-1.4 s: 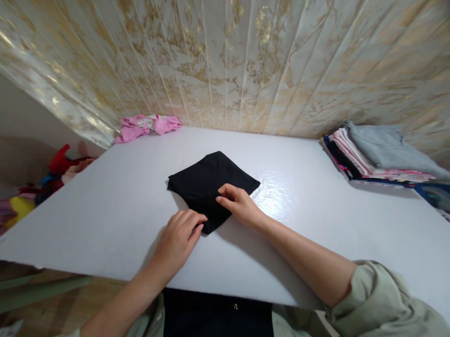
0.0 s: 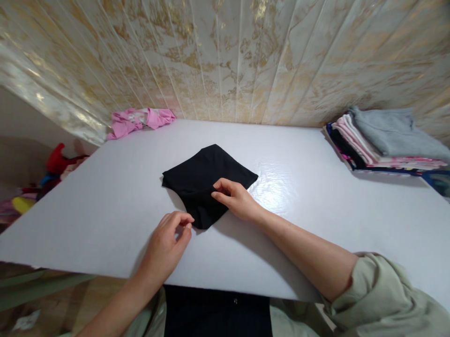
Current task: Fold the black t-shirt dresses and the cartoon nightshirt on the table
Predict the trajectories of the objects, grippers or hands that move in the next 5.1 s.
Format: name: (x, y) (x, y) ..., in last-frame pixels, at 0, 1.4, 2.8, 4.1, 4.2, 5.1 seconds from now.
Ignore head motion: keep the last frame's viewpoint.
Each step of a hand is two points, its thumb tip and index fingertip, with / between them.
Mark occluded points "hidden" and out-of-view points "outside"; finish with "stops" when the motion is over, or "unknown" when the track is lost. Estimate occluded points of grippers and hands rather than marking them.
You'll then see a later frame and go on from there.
black t-shirt dress: (206, 183) (205, 182) (206, 184) (210, 200) (209, 201) (207, 196)
left hand: (189, 225)/(192, 224) (182, 224)/(195, 231) (204, 233)/(208, 227) (210, 186)/(205, 170) (207, 187)/(197, 170) (171, 170)/(165, 164)
right hand: (212, 194)/(215, 195) (212, 194)/(215, 196) (217, 192)/(225, 203) (226, 182)/(225, 167) (221, 187)/(224, 168) (234, 163)/(238, 152)

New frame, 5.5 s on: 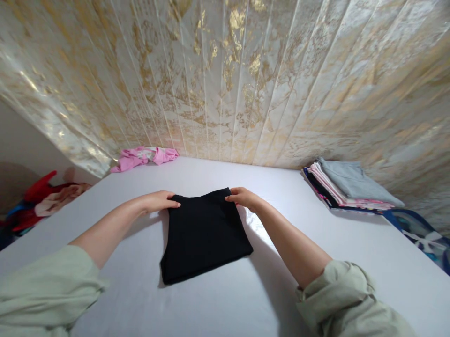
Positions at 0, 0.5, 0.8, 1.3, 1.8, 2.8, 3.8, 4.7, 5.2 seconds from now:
black t-shirt dress: (205, 233) (225, 195) (226, 207) stops
left hand: (182, 203)/(176, 202) (187, 218)/(196, 214) (189, 218)/(198, 217) (216, 231)/(218, 228) (186, 216)/(188, 217) (189, 233)/(191, 225) (186, 231)/(193, 229) (184, 229)/(193, 226) (189, 235)/(203, 231)
right hand: (225, 198)/(226, 199) (267, 212)/(257, 207) (269, 232)/(255, 221) (256, 234)/(250, 229) (262, 228)/(254, 230) (230, 231)/(225, 227) stops

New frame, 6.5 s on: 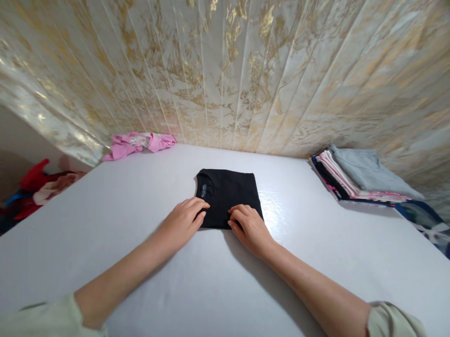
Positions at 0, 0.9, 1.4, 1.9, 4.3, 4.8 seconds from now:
black t-shirt dress: (227, 198) (234, 216) (227, 222) (226, 221) (222, 208) (222, 208)
left hand: (204, 212)/(211, 209) (231, 222)/(237, 208) (219, 175)/(216, 179) (224, 180)/(226, 177) unknown
right hand: (230, 222)/(231, 225) (232, 233)/(232, 236) (237, 212)/(237, 195) (237, 212)/(237, 195) unknown

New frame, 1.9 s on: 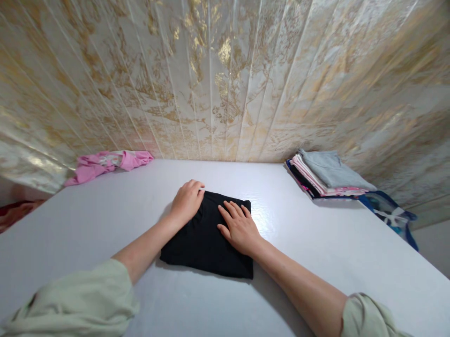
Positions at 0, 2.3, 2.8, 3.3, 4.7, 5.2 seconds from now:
black t-shirt dress: (211, 235) (206, 222) (206, 222) (212, 230) (223, 239) (222, 240)

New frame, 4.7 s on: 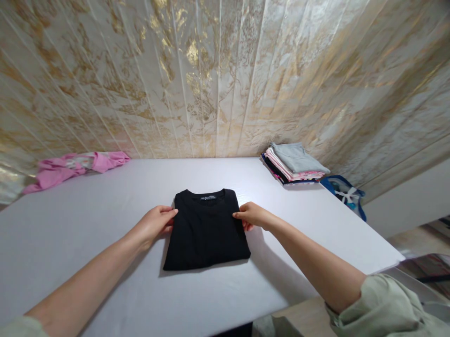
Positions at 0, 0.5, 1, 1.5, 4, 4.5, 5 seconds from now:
black t-shirt dress: (207, 230) (205, 231) (208, 230) (217, 232) (295, 157) stops
left hand: (184, 211)/(178, 212) (185, 211)/(178, 216) (192, 214)/(187, 212) (216, 210)/(211, 201) unknown
right hand: (232, 217)/(240, 220) (232, 211)/(235, 207) (228, 212)/(232, 211) (212, 206)/(213, 209) (314, 153)/(316, 151) (318, 157)/(318, 157) (294, 150)/(298, 148)

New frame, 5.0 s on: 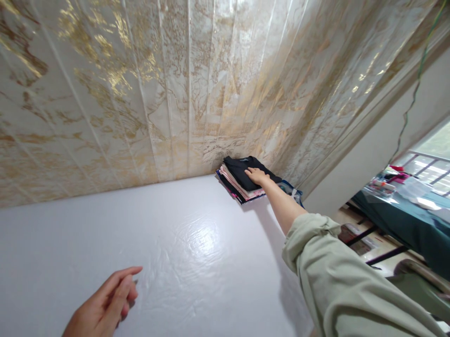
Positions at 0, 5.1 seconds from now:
left hand: (131, 281)/(138, 274) outside

